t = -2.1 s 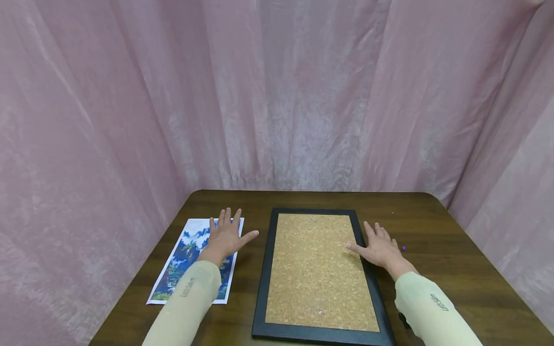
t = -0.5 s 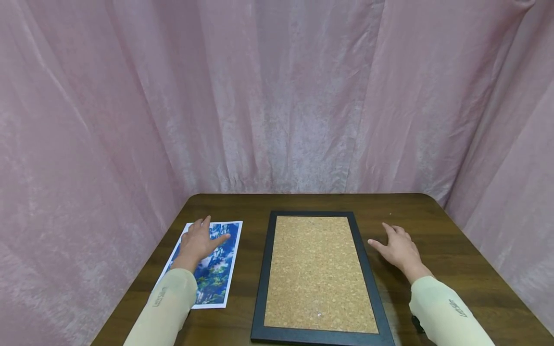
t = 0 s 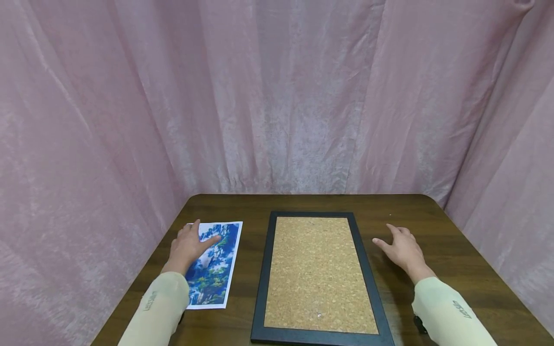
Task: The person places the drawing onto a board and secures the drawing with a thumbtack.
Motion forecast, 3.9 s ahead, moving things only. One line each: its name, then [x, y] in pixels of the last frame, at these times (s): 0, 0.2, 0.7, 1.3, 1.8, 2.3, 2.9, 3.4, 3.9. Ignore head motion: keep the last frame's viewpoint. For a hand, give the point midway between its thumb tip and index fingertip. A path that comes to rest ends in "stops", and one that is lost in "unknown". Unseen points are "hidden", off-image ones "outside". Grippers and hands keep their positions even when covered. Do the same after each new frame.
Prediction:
left hand: [207, 228] [203, 230] [192, 233] [180, 242] [173, 248] [167, 254] [166, 261] [165, 266] [165, 268]
right hand: [377, 231] [380, 231] [384, 232] [393, 230] [399, 231] [404, 233] [406, 239] [402, 245] [399, 247]

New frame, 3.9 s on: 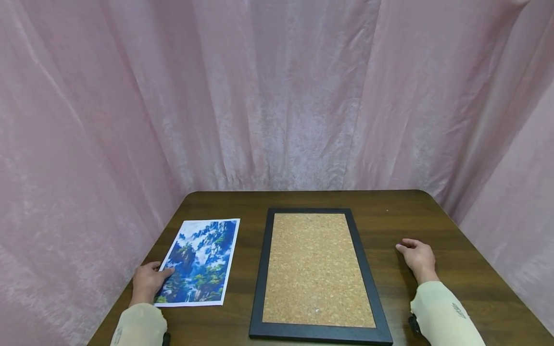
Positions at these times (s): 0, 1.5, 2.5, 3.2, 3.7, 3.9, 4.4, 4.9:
blue landscape drawing: [197, 260] [197, 263] [204, 241] [218, 227] stops
left hand: [162, 266] [160, 262] [169, 247] [182, 234] stops
right hand: [397, 243] [395, 245] [396, 244] [397, 243] [364, 241] [357, 236] [338, 227] [321, 219]

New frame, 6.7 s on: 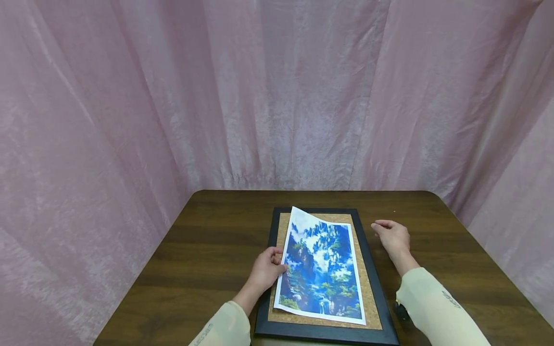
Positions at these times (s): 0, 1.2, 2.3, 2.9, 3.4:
small purple thumbtack: hidden [356, 224] [347, 223] [341, 223] [334, 222]
right hand: [371, 222] [357, 220] [345, 220] [339, 221] [332, 221]

